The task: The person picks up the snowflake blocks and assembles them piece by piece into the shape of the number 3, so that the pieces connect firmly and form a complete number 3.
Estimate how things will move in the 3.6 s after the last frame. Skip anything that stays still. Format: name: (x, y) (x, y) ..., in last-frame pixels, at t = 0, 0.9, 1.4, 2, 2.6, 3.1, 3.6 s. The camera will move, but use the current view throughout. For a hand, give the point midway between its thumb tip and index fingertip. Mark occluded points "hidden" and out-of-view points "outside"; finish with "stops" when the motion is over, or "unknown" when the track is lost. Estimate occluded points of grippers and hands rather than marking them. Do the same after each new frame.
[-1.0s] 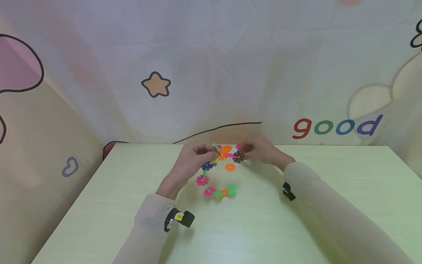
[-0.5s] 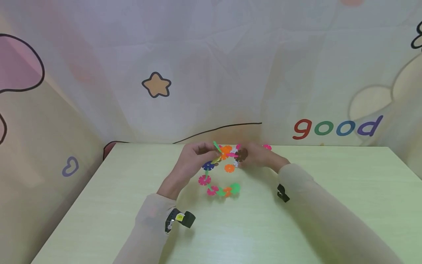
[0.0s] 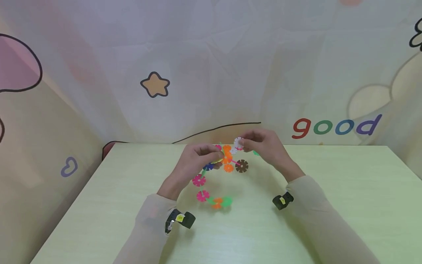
multicolored snowflake block assembly: (208, 169) (213, 176) (213, 177) (213, 175) (213, 174) (217, 168) (215, 169)
white snowflake block: (239, 144) (233, 148) (232, 151) (228, 150) (228, 149) (227, 147) (220, 148)
left hand: (224, 154) (230, 164) (229, 166) (229, 164) (228, 163) (226, 153) (220, 147)
right hand: (239, 141) (234, 143) (232, 147) (231, 147) (231, 146) (232, 144) (227, 141)

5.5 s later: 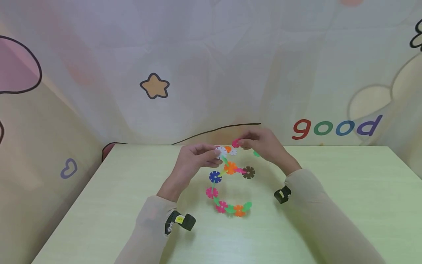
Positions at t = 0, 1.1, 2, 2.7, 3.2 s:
multicolored snowflake block assembly: (216, 177) (213, 181) (209, 185) (214, 180) (219, 181)
white snowflake block: (220, 153) (227, 159) (225, 163) (224, 159) (219, 157)
pink snowflake block: (236, 143) (232, 148) (228, 154) (224, 150) (216, 151)
right hand: (238, 142) (236, 146) (232, 151) (228, 147) (223, 141)

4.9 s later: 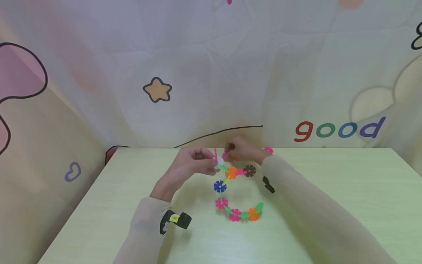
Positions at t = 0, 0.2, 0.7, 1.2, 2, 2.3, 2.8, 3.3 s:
multicolored snowflake block assembly: (220, 186) (219, 187) (221, 187) (221, 189) (218, 188) (218, 188) (218, 189) (228, 190)
white snowflake block: (219, 163) (220, 163) (223, 162) (228, 164) stops
pink snowflake block: (216, 155) (218, 154) (222, 154) (228, 154) stops
pink snowflake block: (226, 156) (228, 151) (240, 137) (235, 142) (232, 144) (232, 145) (230, 147) (227, 147)
left hand: (217, 159) (218, 159) (223, 157) (227, 158) (227, 159) (227, 158) (227, 159) (226, 155)
right hand: (226, 154) (230, 149) (242, 136) (237, 138) (234, 141) (234, 143) (232, 146) (230, 145)

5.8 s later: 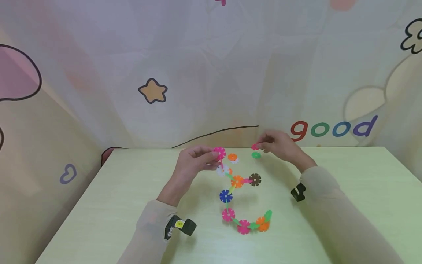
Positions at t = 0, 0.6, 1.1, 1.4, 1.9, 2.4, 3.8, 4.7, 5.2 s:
multicolored snowflake block assembly: (226, 197) (225, 201) (223, 204) (220, 206) (221, 207) (225, 203) (226, 200) (229, 205) (226, 207)
white snowflake block: (223, 170) (224, 174) (224, 176) (222, 178) (223, 179) (223, 178) (222, 175) (225, 179) (224, 179)
pink snowflake block: (222, 163) (224, 166) (223, 168) (222, 168) (222, 169) (221, 169) (219, 167) (223, 171) (223, 172)
pink snowflake block: (220, 153) (223, 156) (224, 158) (223, 159) (223, 159) (220, 159) (217, 158) (222, 161) (222, 162)
pink snowflake block: (255, 147) (237, 143) (232, 149) (229, 151) (228, 151) (224, 149) (220, 149) (227, 151) (226, 153)
green snowflake block: (256, 155) (256, 155) hidden hidden hidden hidden (247, 146) (232, 142) (231, 145)
right hand: (257, 145) (240, 143) (235, 149) (234, 150) (232, 151) (227, 148) (249, 144) (237, 139) (235, 142)

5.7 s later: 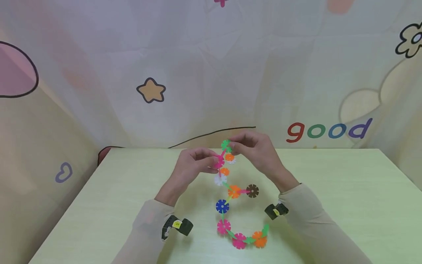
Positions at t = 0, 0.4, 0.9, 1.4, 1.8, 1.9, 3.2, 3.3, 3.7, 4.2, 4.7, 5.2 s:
multicolored snowflake block assembly: (222, 207) (233, 209) (235, 210) (232, 208) (231, 207) (231, 207) (234, 213) (235, 214) (236, 215) (235, 218) (239, 216) (242, 209)
white snowflake block: (220, 180) (225, 184) (224, 186) (221, 184) (221, 184) (221, 184) (224, 188) (225, 189) (226, 190) (224, 192) (227, 192) (227, 188)
pink snowflake block: (220, 172) (222, 176) (220, 178) (217, 177) (216, 177) (216, 177) (220, 181) stops
pink snowflake block: (219, 161) (219, 166) (215, 169) (211, 168) (211, 168) (211, 169) (214, 172) stops
pink snowflake block: (223, 153) (221, 157) (217, 160) (213, 160) (212, 160) (212, 160) (216, 163) (216, 163) (217, 164) (216, 166) (217, 166) (213, 167)
green snowflake block: (226, 146) (223, 149) (217, 151) (215, 151) (214, 151) (213, 151) (217, 154) (218, 154) (219, 155) (218, 157) (219, 157) (213, 157)
orange snowflake block: (229, 158) (229, 158) (229, 158) (229, 158) (229, 158) (229, 157) (231, 145) (229, 145) (226, 148) (224, 150) (225, 149) (216, 148)
left hand: (219, 157) (218, 153) (216, 152) (213, 150) (212, 150) (212, 150) (216, 153) (217, 153) (218, 154) (218, 155) (219, 154) (214, 152)
right hand: (230, 144) (225, 146) (220, 149) (232, 140) (233, 152) (232, 153) (236, 144) (234, 145) (231, 148) (228, 151) (227, 150) (221, 146)

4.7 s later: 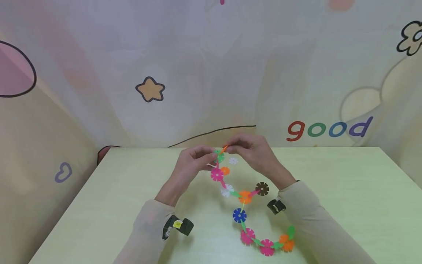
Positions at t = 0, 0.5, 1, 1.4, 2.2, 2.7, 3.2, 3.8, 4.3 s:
orange snowflake block: (225, 148) (216, 148) (214, 149) (215, 149) (215, 149) (218, 148) stops
white snowflake block: (233, 161) (233, 161) (233, 161) (232, 161) (235, 147) (233, 139) (228, 140) (226, 141) (224, 144)
right hand: (227, 149) (221, 145) (233, 147) (232, 157) (238, 146) (238, 136) (233, 137) (231, 139) (229, 143)

